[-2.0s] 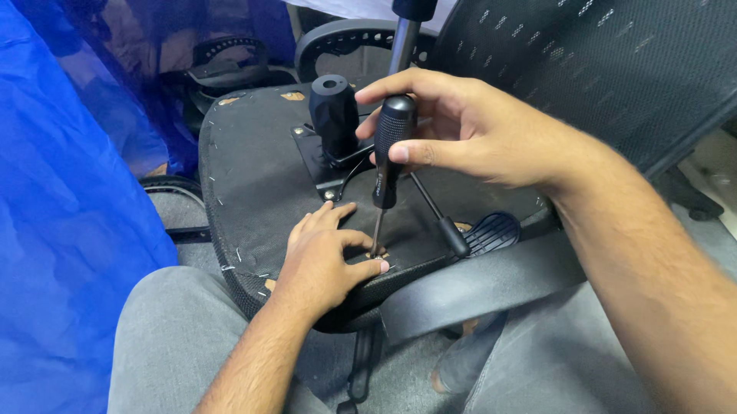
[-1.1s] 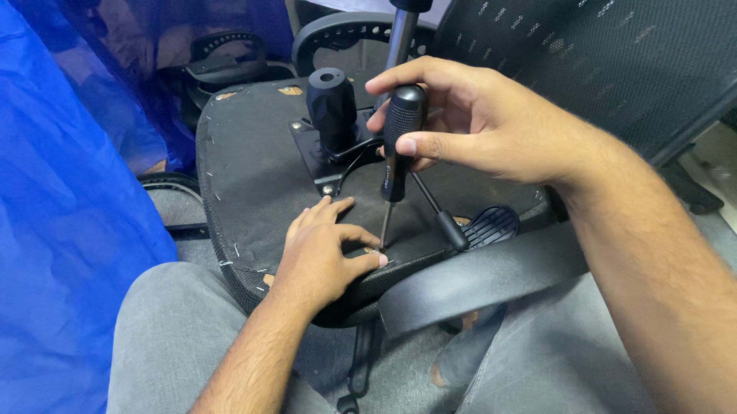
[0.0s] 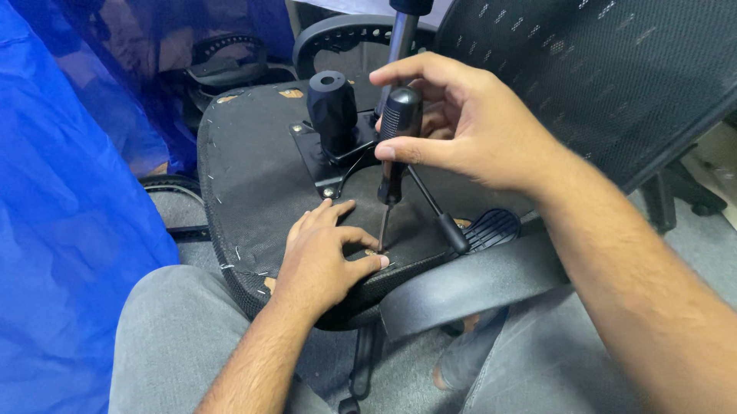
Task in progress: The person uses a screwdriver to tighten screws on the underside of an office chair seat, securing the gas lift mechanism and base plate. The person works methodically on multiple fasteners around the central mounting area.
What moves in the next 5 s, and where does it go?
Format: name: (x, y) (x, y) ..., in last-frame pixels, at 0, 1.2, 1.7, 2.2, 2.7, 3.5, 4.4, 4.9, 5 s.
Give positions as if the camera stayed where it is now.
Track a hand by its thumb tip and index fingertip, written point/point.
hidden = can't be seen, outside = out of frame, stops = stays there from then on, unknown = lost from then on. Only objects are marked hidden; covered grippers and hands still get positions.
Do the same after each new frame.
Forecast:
black-handled screwdriver: (394, 167) (393, 179) (400, 176) (390, 176) (394, 177) (394, 174) (407, 179) (398, 178) (395, 179)
right hand: (387, 157)/(376, 88) (382, 159)/(365, 100) (387, 148)/(383, 111) (373, 160)/(381, 106) (403, 150)/(374, 96) (397, 146)/(385, 98) (402, 135)/(388, 115) (382, 145)/(383, 114) (389, 150)/(377, 109)

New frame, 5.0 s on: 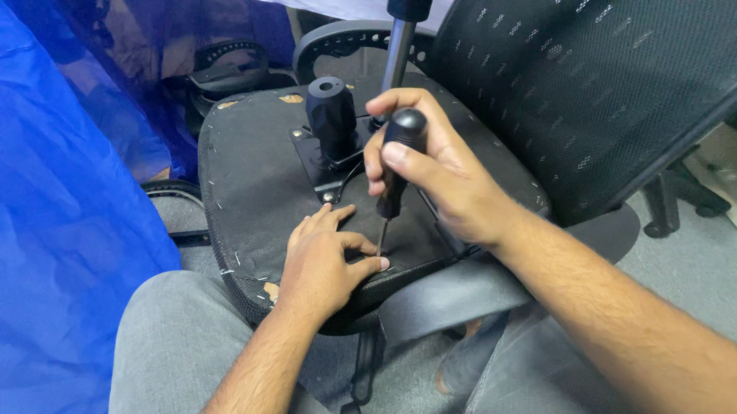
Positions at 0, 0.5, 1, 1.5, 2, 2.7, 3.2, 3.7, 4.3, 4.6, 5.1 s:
black-handled screwdriver: (394, 182) (402, 178) (400, 173) (393, 172) (387, 172) (397, 172) (390, 172) (390, 172) (400, 174) (395, 173) (409, 171)
right hand: (388, 152)/(376, 112) (388, 151)/(386, 103) (390, 141)/(381, 91) (386, 157)/(376, 107) (370, 158)/(384, 110) (401, 128)/(389, 94) (386, 145)/(384, 110) (372, 155)/(382, 101) (389, 141)/(389, 100) (384, 156)/(381, 92) (386, 135)/(407, 82)

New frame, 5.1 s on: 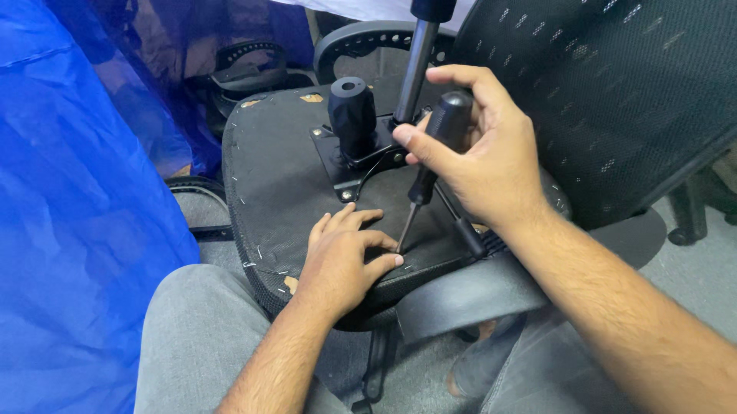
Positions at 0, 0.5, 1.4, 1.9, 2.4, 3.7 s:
black-handled screwdriver: (428, 171) (436, 156) (376, 204) stops
black office chair with upturned seat and gas lift: (377, 185) (377, 185) (387, 171) (382, 172) (363, 190) (397, 194)
left hand: (399, 262)/(393, 249) (382, 217)/(358, 175) (306, 217)/(235, 191) (330, 264)/(224, 215) (401, 304)/(353, 299) (357, 217)/(350, 191)
right hand: (406, 135)/(428, 83) (483, 104)/(472, 119) (414, 234)/(419, 200) (479, 256)/(509, 258) (550, 150)/(557, 145) (519, 185)/(521, 165)

